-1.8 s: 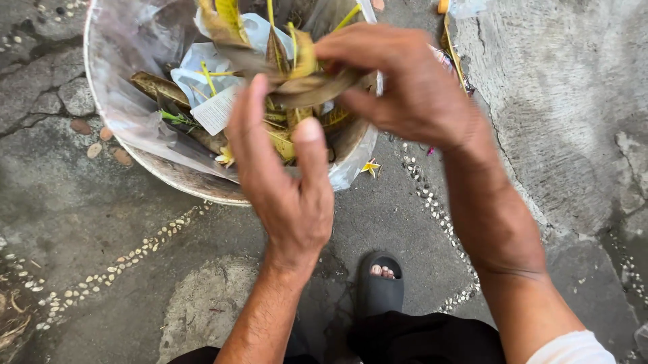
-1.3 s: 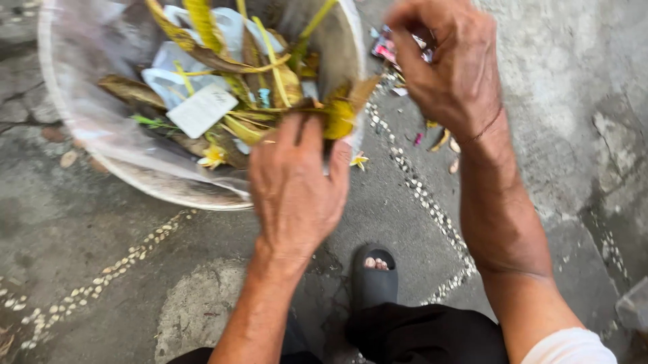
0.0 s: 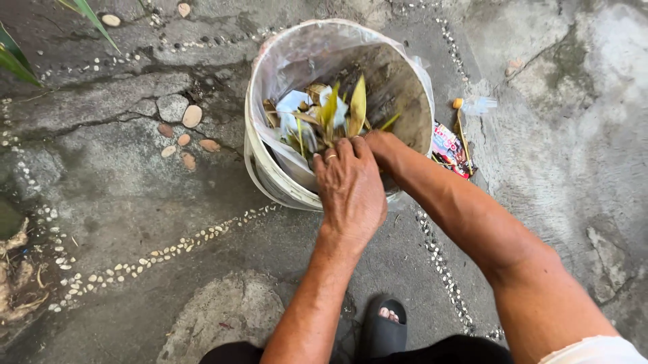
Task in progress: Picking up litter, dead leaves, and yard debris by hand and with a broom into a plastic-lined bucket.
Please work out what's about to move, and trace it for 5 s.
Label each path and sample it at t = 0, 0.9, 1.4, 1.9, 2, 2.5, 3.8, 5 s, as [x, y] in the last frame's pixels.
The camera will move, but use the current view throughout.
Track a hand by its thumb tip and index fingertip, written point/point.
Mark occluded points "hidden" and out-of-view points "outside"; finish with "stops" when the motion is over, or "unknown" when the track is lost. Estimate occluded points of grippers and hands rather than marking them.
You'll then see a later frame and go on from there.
white plastic-lined bucket: [339, 114] [389, 116] [436, 83] [391, 59] stops
Tango snack wrapper: [449, 150] [449, 150] [449, 150] [449, 150] [449, 150] [449, 150] [419, 68] [409, 89]
bunch of dead yellow-brown leaves: [342, 116] [511, 102] [555, 75] [515, 57] [515, 57] [515, 57] hidden hidden
small white and yellow flower: hidden [407, 137] [459, 103] [424, 81] [424, 81] hidden hidden hidden
small clump of leaf and paper scraps: [455, 180] [455, 180] [455, 180] [440, 174] [456, 162] [463, 39] hidden hidden
long narrow dry leaf: [463, 136] [463, 136] [463, 136] [463, 136] [463, 136] [463, 136] [434, 25] [422, 67]
small pink straw: hidden hidden hidden hidden hidden hidden [565, 76] [454, 128]
left hand: [365, 180]/[352, 139] [450, 156]/[477, 118] [470, 154]/[492, 132] [413, 137]/[424, 125] [425, 141]/[435, 121] [494, 96]/[473, 72] [498, 97]/[472, 52] [460, 114]/[458, 97]
right hand: [334, 154]/[323, 134] [427, 199]/[429, 180] [442, 184]/[452, 164] [444, 173]/[440, 171] [462, 150]/[461, 148] [477, 94]/[489, 73] [465, 68]/[464, 49] [456, 128]/[455, 130]

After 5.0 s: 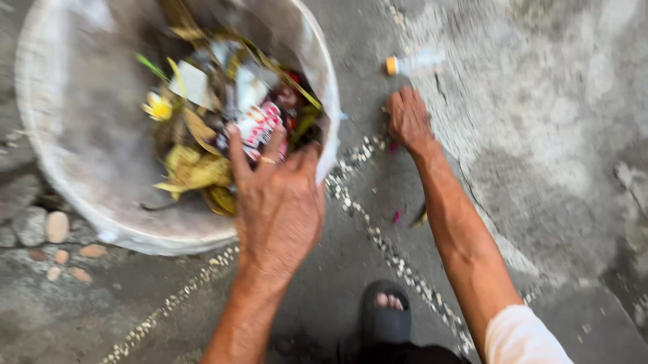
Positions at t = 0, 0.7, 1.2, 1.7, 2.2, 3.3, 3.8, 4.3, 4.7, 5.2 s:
white plastic-lined bucket: [177, 116] [177, 116] [177, 116] [177, 116] [177, 116] [177, 116] [177, 116] [177, 116] [177, 116] [223, 124]
Tango snack wrapper: [261, 123] [261, 123] [261, 123] [261, 123] [261, 123] [261, 123] [261, 123] [252, 121] [233, 184] [242, 164]
clear plastic bottle with orange cap: [415, 63] [415, 63] [415, 63] [415, 63] [417, 29] [204, 98] [204, 98] [204, 98] [204, 98] [199, 94]
small brown leaf with stem: [421, 216] [421, 216] [421, 216] [421, 216] [421, 216] [366, 173] hidden hidden hidden hidden
small pink straw: [388, 109] [276, 138] [276, 138] hidden hidden hidden hidden hidden hidden hidden
left hand: [321, 177]/[313, 148] [323, 180]/[308, 156] [332, 163]/[322, 145] [339, 173]/[328, 145] [338, 173]/[327, 152] [337, 177]/[324, 162] [349, 179]/[330, 169] [260, 197]/[242, 179] [99, 230]/[71, 209] [84, 163]/[111, 139]
right hand: [392, 107]/[393, 109] [382, 40]/[372, 40] [346, 118]/[349, 118] [427, 78]/[452, 56] [450, 68]/[453, 59] [371, 184]/[376, 186] [352, 111]/[357, 105] [281, 175]/[267, 155] [267, 152]/[263, 133] [354, 53]/[307, 62]

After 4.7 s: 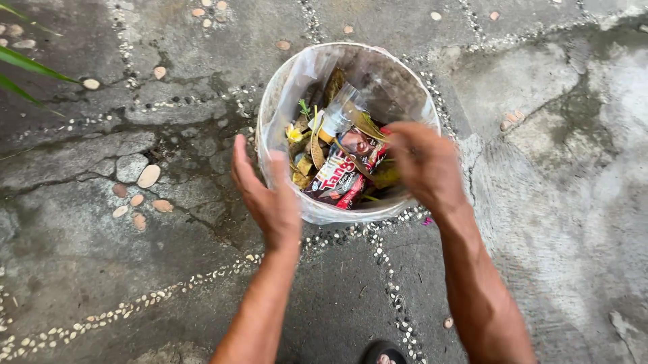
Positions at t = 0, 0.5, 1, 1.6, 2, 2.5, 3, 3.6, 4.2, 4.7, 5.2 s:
white plastic-lined bucket: [347, 132] [347, 133] [348, 135] hidden hidden hidden hidden hidden outside outside outside
Tango snack wrapper: [346, 168] [345, 163] [346, 169] hidden hidden hidden hidden outside outside outside outside
clear plastic bottle with orange cap: [338, 112] [336, 111] [335, 118] outside hidden hidden hidden hidden hidden hidden hidden
left hand: [271, 152]/[246, 138] [251, 119]/[264, 115] [294, 126]/[281, 102] unknown
right hand: [384, 153]/[383, 142] [455, 118]/[410, 119] [432, 109]/[437, 95] unknown

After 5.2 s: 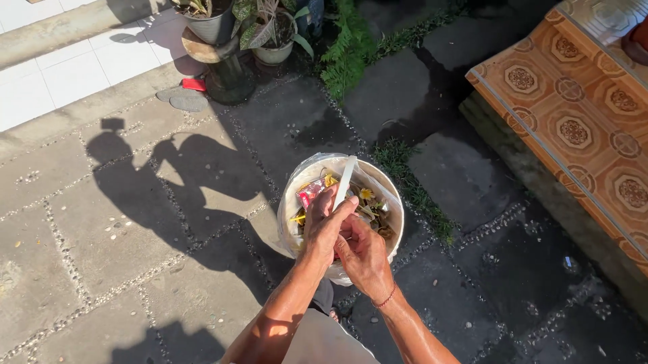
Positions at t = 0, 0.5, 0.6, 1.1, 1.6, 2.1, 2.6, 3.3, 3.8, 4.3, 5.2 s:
white plastic-lined bucket: [341, 218] [383, 87] [387, 75] [383, 75] [381, 78] [372, 95] [376, 72] [326, 72] [266, 47] [256, 11] [251, 23]
Tango snack wrapper: [312, 194] [368, 79] [374, 68] [376, 72] [377, 76] [368, 94] [368, 72] [317, 75] [261, 48] [253, 11] [251, 23]
clear plastic bottle with orange cap: hidden hidden hidden [394, 77] [391, 79] [385, 96] [381, 70] [332, 64] [271, 40] [256, 4] [256, 17]
left hand: [351, 199]/[343, 183] [402, 85]/[399, 87] [402, 77]/[400, 80] [382, 84]/[381, 86] [388, 84]/[387, 88] [412, 101]/[411, 101] [395, 72]/[393, 77] [337, 69]/[340, 74] [274, 48]/[277, 50] [252, 14]/[258, 18] [254, 24]/[257, 28]
right hand: [333, 236]/[332, 225] [394, 103]/[391, 93] [398, 94]/[395, 84] [385, 83]/[384, 83] [405, 92]/[404, 93] [400, 124]/[401, 124] [406, 89]/[406, 87] [342, 82]/[338, 81] [280, 24]/[278, 25] outside [204, 3]/[204, 8]

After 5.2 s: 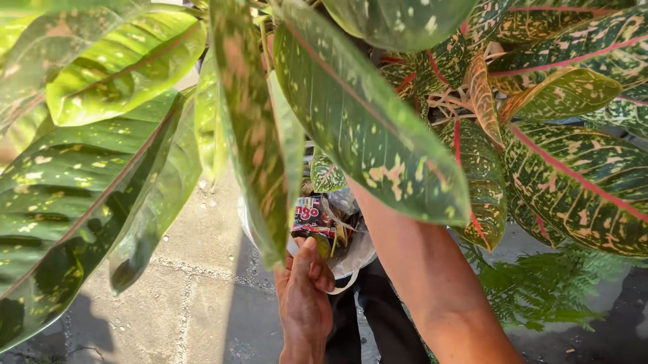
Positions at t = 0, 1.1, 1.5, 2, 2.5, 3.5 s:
white plastic-lined bucket: [314, 217] [272, 224] [286, 219] [309, 220] [321, 225] [335, 245]
Tango snack wrapper: [312, 216] hidden hidden [306, 219] [316, 220] [325, 244]
clear plastic bottle with orange cap: [342, 200] hidden hidden hidden hidden [375, 230]
left hand: [307, 243]/[308, 253] [292, 256]/[299, 249] [296, 249]/[302, 248] [307, 251]/[309, 253] [313, 253]/[315, 256] [325, 277]/[327, 288]
right hand: [252, 58]/[256, 52] [261, 86]/[266, 71] [257, 75]/[265, 58] [276, 62]/[273, 70] [281, 43]/outside [364, 267]/[366, 256]

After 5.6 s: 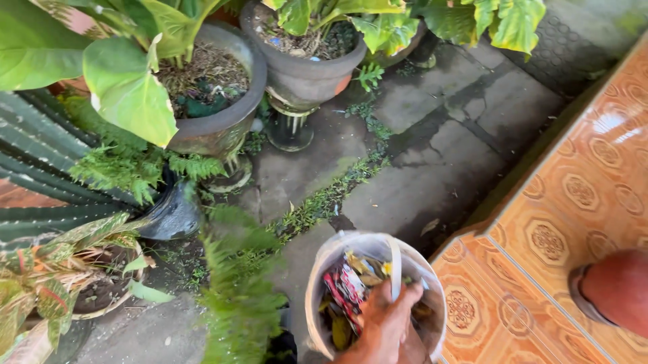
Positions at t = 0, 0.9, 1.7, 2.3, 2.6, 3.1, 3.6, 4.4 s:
white plastic-lined bucket: [375, 300] [372, 166] [469, 97] [485, 78] [511, 67] [567, 33] [575, 10] outside
Tango snack wrapper: [346, 291] [355, 165] [454, 96] [471, 79] [502, 68] [556, 33] [569, 7] hidden
clear plastic bottle with orange cap: hidden hidden hidden [491, 78] hidden hidden hidden outside
left hand: [417, 287]/[411, 298] [387, 136]/[383, 143] [494, 82]/[487, 87] [525, 66]/[512, 70] [548, 53]/[538, 56] [575, 27]/[570, 29] [585, 11]/[580, 12] outside

